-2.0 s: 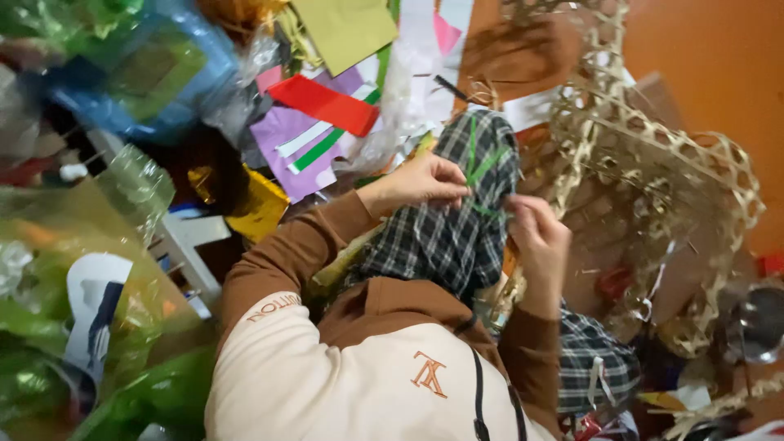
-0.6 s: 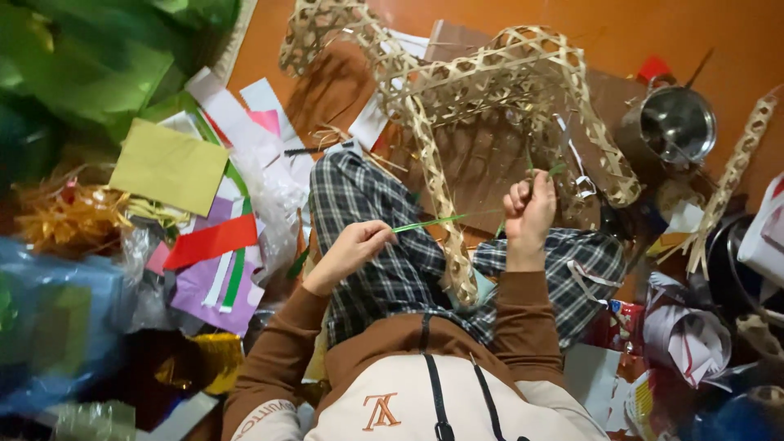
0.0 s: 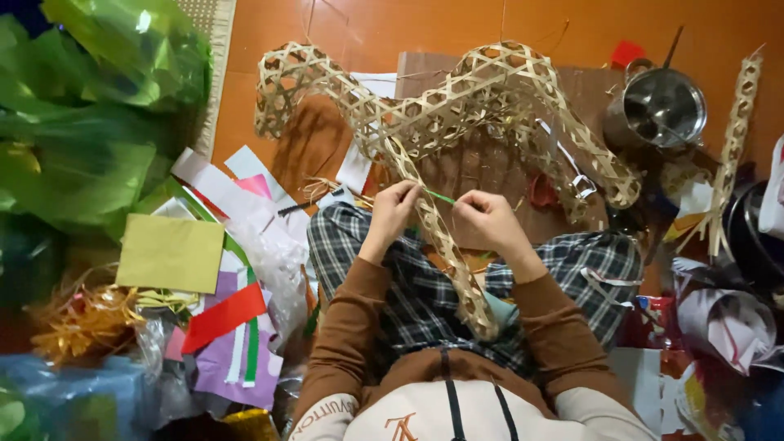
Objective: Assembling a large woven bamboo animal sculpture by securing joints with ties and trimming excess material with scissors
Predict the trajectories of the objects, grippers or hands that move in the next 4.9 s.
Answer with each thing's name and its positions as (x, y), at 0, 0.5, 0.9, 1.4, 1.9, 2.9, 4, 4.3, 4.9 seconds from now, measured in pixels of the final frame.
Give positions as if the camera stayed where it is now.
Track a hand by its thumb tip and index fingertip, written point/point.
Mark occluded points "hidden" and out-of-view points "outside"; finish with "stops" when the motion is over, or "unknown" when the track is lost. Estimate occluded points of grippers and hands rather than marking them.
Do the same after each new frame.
green plastic tie: (441, 197) (436, 196) (425, 166) hidden hidden hidden (376, 151) (375, 155) (387, 156)
left hand: (420, 191)/(424, 192) (413, 197)/(418, 203) (391, 185)/(389, 172) (391, 193)/(388, 167) (392, 190)/(392, 160) (385, 141)/(386, 144) (392, 149)/(395, 149) (388, 157)/(384, 157) (392, 164)/(392, 158)
right hand: (456, 210)/(453, 210) (473, 152)/(471, 161) (428, 176)/(429, 160) (405, 164)/(405, 157) (405, 162)/(399, 155) (422, 175)/(410, 166) (400, 142)/(406, 146) (396, 163)/(401, 162) (396, 157)/(386, 155)

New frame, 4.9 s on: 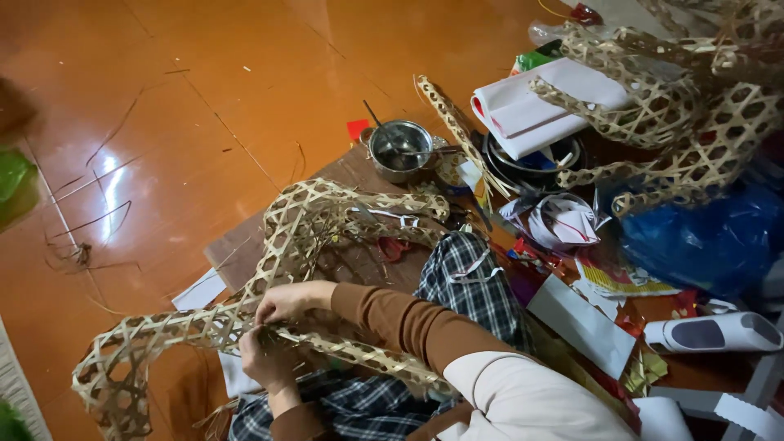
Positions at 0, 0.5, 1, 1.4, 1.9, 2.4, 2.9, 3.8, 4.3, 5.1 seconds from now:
green plastic tie: (260, 330) (269, 323) hidden hidden hidden hidden hidden hidden (287, 330) hidden
left hand: (269, 332)/(264, 329) (276, 341)/(265, 332) (261, 329)/(267, 330) (258, 324)/(268, 318) (273, 328)/(270, 326) (280, 325)/(277, 319) (278, 328)/(277, 325) (274, 326)/(272, 327) (278, 329)/(267, 327) (274, 322)/(270, 317)
right hand: (268, 324)/(259, 329) (268, 301)/(270, 303) (274, 318)/(279, 319) (261, 328)/(266, 331) (271, 331)/(268, 330) (270, 324)/(280, 326) (273, 322)/(263, 328) (280, 322)/(285, 320) (282, 321)/(269, 322) (279, 318)/(269, 319)

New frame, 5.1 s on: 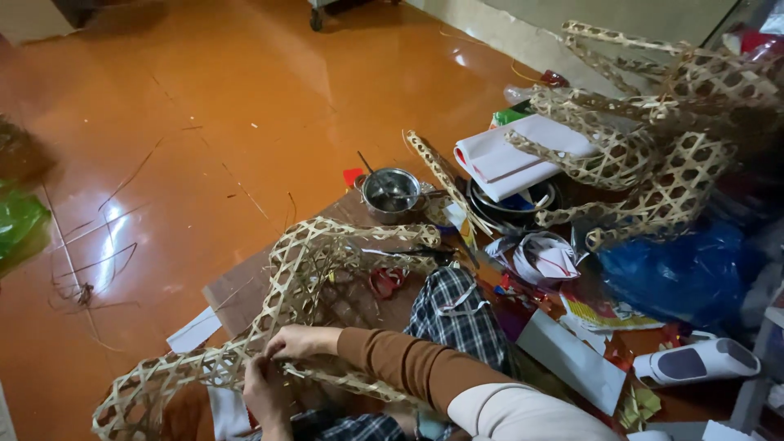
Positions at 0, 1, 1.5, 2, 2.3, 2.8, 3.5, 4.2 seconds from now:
woven bamboo animal sculpture: (284, 300) (297, 297) (305, 295) (282, 302) (278, 318) (275, 333) (288, 317) (279, 323)
left hand: (271, 363)/(267, 358) (289, 387)/(282, 383) (241, 396)/(237, 394) outside outside outside outside outside
right hand: (276, 359)/(266, 361) (274, 348)/(275, 347) (335, 337)/(312, 329) (358, 347)/(346, 331) (354, 352)/(350, 338) (338, 339)/(347, 342) (347, 323)/(351, 326) (344, 326)/(350, 333)

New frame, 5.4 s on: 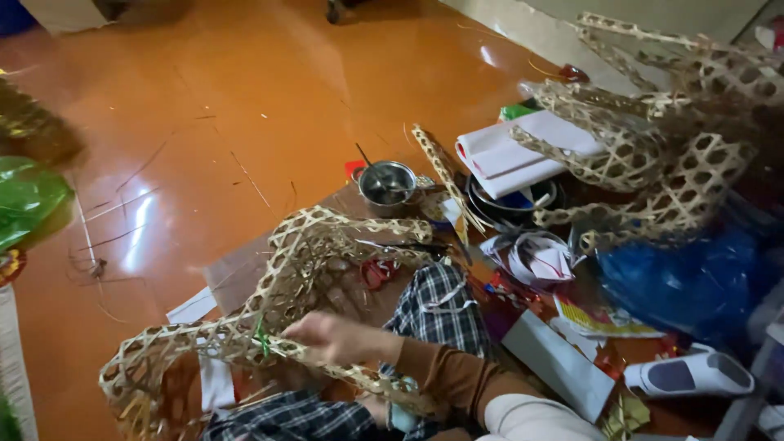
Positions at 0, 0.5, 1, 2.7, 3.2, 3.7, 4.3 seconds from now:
bundle of orange ties: hidden hidden outside (272, 320) (298, 297) (294, 300) (303, 290)
right hand: (307, 361)/(285, 342) (250, 408)/(237, 413) (266, 416)/(250, 403) (300, 322)/(297, 278) (328, 284)/(331, 251) (382, 247)/(373, 242) (362, 291)/(356, 286)

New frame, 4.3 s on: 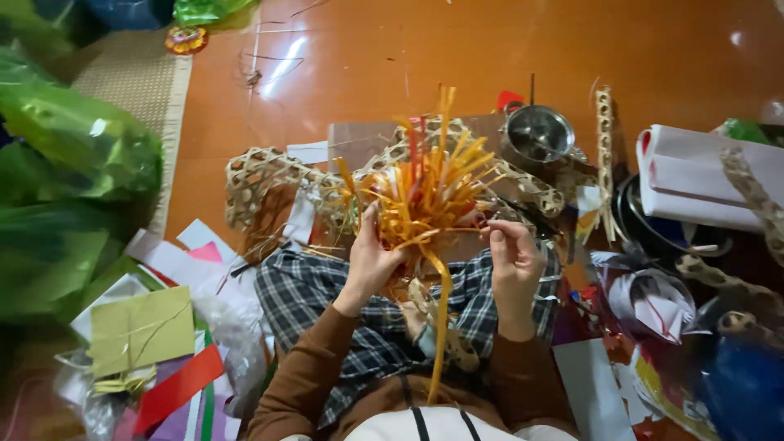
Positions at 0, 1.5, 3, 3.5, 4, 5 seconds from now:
bundle of orange ties: (419, 196) (402, 221) hidden hidden hidden outside
red plastic tie: (414, 153) (466, 197) (645, 293) (578, 247) (482, 225) (398, 245)
left hand: (419, 247)/(381, 196) (392, 256)/(385, 226) unknown
right hand: (493, 230)/(488, 222) (464, 210)/(465, 201) outside/(780, 300) (612, 202)/(608, 198) (482, 221)/(468, 222) (472, 226)/(474, 213)

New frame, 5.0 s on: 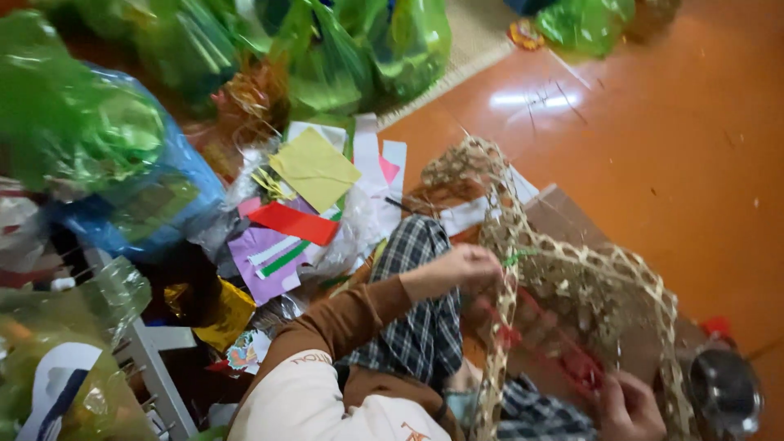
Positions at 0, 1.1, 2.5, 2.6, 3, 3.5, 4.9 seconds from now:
red plastic tie: (539, 318) (597, 283) (621, 337) (611, 336) (607, 350) (601, 352) (595, 338)
left hand: (498, 276)/(502, 279) (595, 243)/(590, 254) (591, 331)/(592, 326) (590, 337)/(591, 330) (592, 350)/(598, 343) (589, 353)/(608, 348) (587, 333)/(578, 347)
right hand: (608, 380)/(624, 376) (536, 329)/(566, 310) (605, 341)/(613, 324) (594, 342)/(625, 332) (602, 354)/(602, 355) (593, 355)/(594, 355) (605, 372)/(602, 381)

